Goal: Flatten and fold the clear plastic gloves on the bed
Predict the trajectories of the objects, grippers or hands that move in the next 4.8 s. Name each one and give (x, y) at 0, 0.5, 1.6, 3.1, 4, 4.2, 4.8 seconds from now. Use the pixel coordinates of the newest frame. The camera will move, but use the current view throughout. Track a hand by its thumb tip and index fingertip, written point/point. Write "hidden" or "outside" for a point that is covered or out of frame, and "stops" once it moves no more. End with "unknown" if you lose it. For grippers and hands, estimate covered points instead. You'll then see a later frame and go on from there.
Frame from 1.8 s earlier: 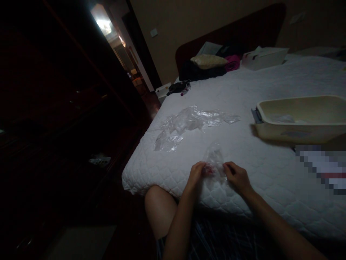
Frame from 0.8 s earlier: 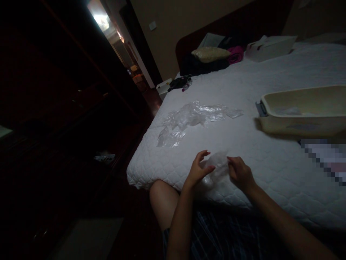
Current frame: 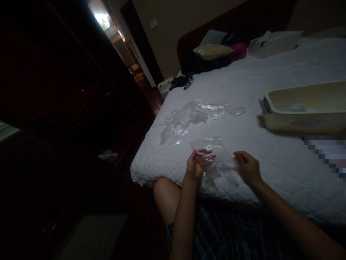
clear plastic glove: (216, 162) (219, 165) (232, 147) (235, 154) (234, 155) (232, 155) (231, 151)
left hand: (197, 147)/(205, 150) (194, 147)/(210, 151) (218, 161)/(214, 154) (221, 162)/(214, 151) (223, 163)/(214, 151) (218, 161)/(214, 152) (208, 161)/(212, 157)
right hand: (236, 154)/(233, 155) (227, 146)/(227, 147) (239, 124)/(239, 125) (249, 166)/(241, 153) (224, 139)/(223, 136) unknown

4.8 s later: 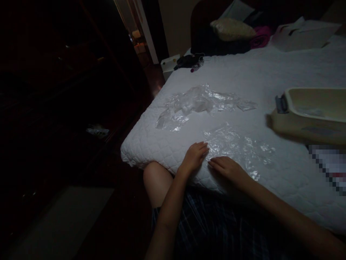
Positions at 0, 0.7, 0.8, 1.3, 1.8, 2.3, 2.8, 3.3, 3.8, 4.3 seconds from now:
left hand: (206, 153)/(210, 150) (207, 152)/(211, 151) (207, 152)/(211, 150) (210, 149)/(211, 148) (212, 149)/(212, 144) (210, 147)/(211, 145) (210, 148)/(211, 145) (211, 147)/(212, 146) stops
right hand: (215, 168)/(208, 165) (221, 158)/(212, 151) (223, 155)/(215, 147) (229, 152)/(228, 144) (227, 152)/(226, 150) (226, 151)/(228, 147) (222, 155)/(226, 149) (224, 153)/(226, 150) (221, 157)/(225, 151) (222, 154)/(219, 149)

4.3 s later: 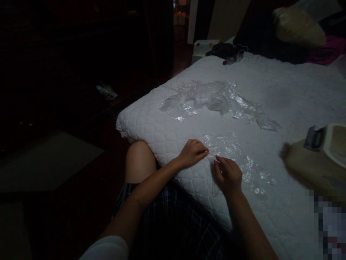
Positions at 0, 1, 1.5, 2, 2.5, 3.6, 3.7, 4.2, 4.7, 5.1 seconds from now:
clear plastic glove: (231, 155) (232, 154) (235, 155) (235, 156) (234, 158) (235, 161) stops
left hand: (209, 154)/(209, 152) (209, 160)/(209, 160) (208, 161)/(208, 159) (208, 160)/(209, 159) (209, 161)/(211, 161) (213, 168)/(216, 166) stops
right hand: (215, 164)/(215, 157) (213, 163)/(211, 156) (214, 161)/(215, 154) (221, 158)/(219, 152) (240, 163)/(239, 159) (228, 182)/(227, 177) (231, 182)/(228, 176) (225, 186)/(223, 178) (228, 184)/(225, 180) (228, 188)/(223, 179)

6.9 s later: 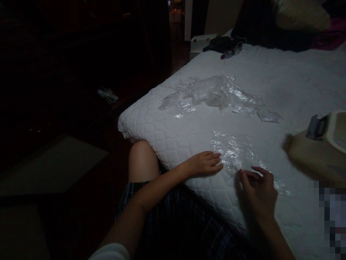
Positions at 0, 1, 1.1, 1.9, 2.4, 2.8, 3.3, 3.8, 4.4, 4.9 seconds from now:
left hand: (215, 168)/(221, 167) (215, 168)/(218, 168) (215, 168)/(218, 168) (216, 168)/(219, 167) (222, 177)/(226, 175) (223, 181)/(228, 178) stops
right hand: (240, 171)/(251, 166) (259, 172)/(264, 166) (252, 174)/(252, 165) (244, 173)/(242, 167) (253, 181)/(248, 172) (252, 193)/(242, 186) (249, 192)/(239, 186) (247, 193)/(239, 190) (245, 182)/(241, 178) (242, 176)/(243, 174)

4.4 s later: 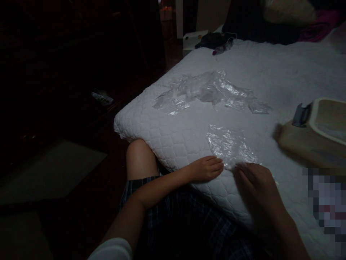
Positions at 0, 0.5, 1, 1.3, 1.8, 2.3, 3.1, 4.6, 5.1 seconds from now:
left hand: (218, 173)/(221, 170) (217, 174)/(222, 171) (218, 174)/(222, 171) (218, 174)/(223, 171) (218, 174)/(224, 171) (218, 172)/(222, 170) (223, 178)/(227, 170) (223, 183)/(226, 174) (222, 183)/(226, 174)
right hand: (238, 171)/(234, 168) (235, 166)/(236, 165) (234, 165)/(231, 159) (231, 166)/(227, 155) (231, 167)/(227, 155) (260, 173)/(255, 164) (252, 178)/(243, 170) (239, 171)/(239, 164) (237, 166)/(241, 162)

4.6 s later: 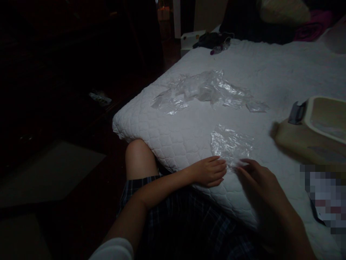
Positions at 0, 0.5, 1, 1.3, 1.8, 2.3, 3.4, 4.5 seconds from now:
clear plastic glove: (232, 147) (231, 147) (231, 146) (231, 146) (231, 148) (234, 153) (233, 155) (231, 149)
right hand: (238, 169)/(237, 162) (235, 164)/(239, 160) (233, 166)/(228, 159) (235, 167)/(230, 158) (246, 165)/(241, 156) (261, 169)/(258, 163) (248, 177)/(244, 175) (238, 171)/(237, 169)

